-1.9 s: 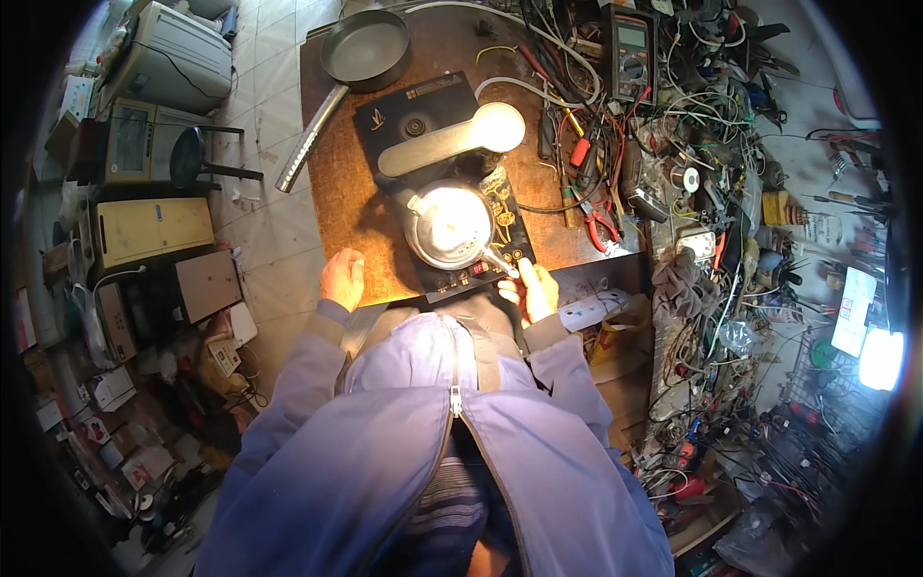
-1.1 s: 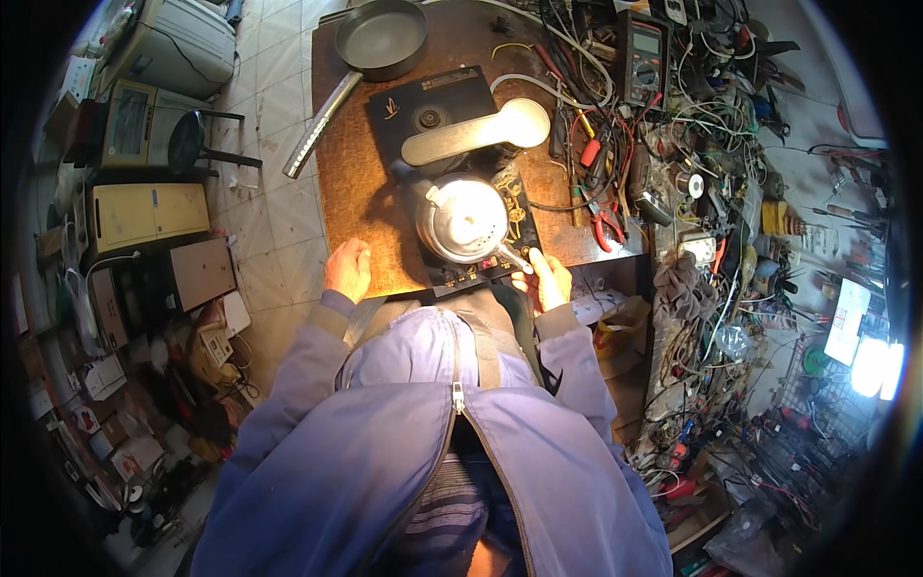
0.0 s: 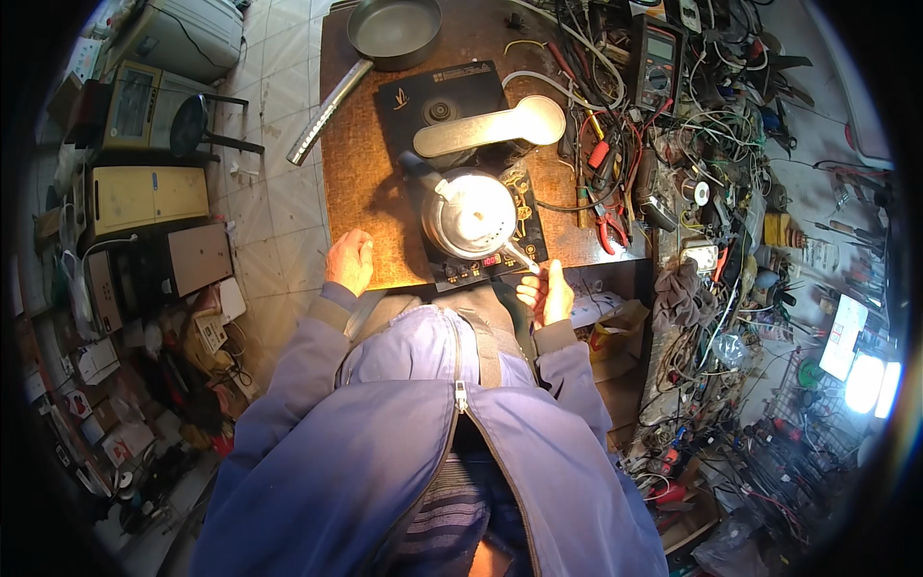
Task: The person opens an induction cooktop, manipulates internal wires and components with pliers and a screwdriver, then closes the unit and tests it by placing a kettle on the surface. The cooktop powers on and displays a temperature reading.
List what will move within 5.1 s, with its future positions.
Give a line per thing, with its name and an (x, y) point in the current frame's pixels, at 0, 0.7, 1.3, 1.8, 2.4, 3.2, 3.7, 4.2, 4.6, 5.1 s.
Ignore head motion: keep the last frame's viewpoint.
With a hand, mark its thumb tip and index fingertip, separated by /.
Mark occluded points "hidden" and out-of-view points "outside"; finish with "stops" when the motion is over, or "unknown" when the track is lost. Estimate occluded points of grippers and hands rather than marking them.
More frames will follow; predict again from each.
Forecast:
left hand: (367, 243)/(365, 243) (369, 237)/(364, 238) (368, 241)/(360, 248) (354, 214)/(344, 218) (354, 217)/(346, 222) (355, 221)/(349, 228) stops
right hand: (554, 261)/(534, 270) (569, 241)/(564, 248) (584, 239)/(585, 253) (569, 206)/(573, 218) (589, 207)/(584, 218) unknown

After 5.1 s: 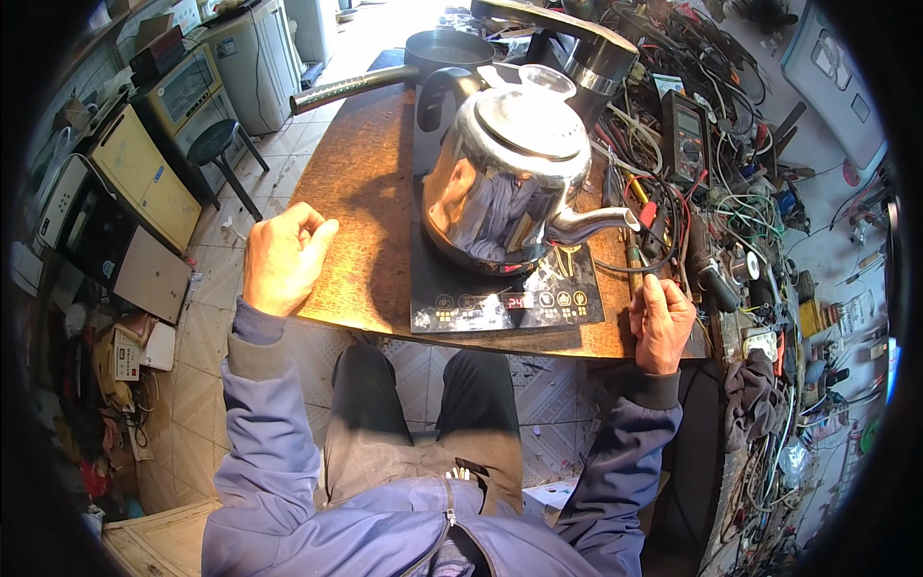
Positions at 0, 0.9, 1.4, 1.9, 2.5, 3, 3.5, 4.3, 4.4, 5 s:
grey cloth rag: (753, 397) (753, 397) (753, 397) (753, 397) (753, 397) (753, 397) (752, 386) (850, 370) (826, 395) hidden
left hand: (330, 225)/(315, 235) (331, 225)/(316, 235) (330, 225)/(316, 235) (331, 224)/(316, 235) (325, 223)/(315, 233) (306, 211)/(290, 223) (312, 216)/(297, 228) (312, 223)/(300, 231) (319, 227)/(308, 232) (327, 222)/(310, 232)

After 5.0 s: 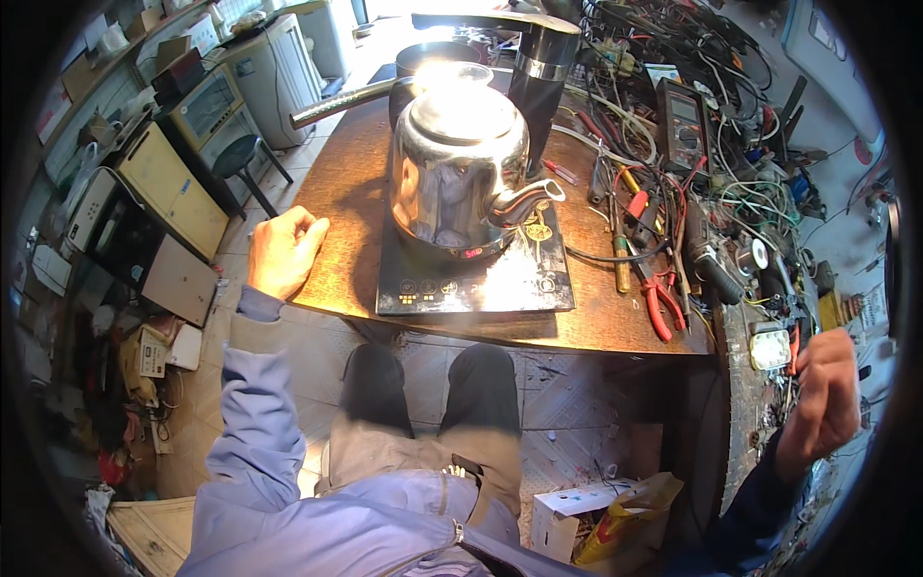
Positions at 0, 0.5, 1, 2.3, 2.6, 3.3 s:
right hand: (804, 371)/(801, 382) (641, 361)/(671, 369) stops

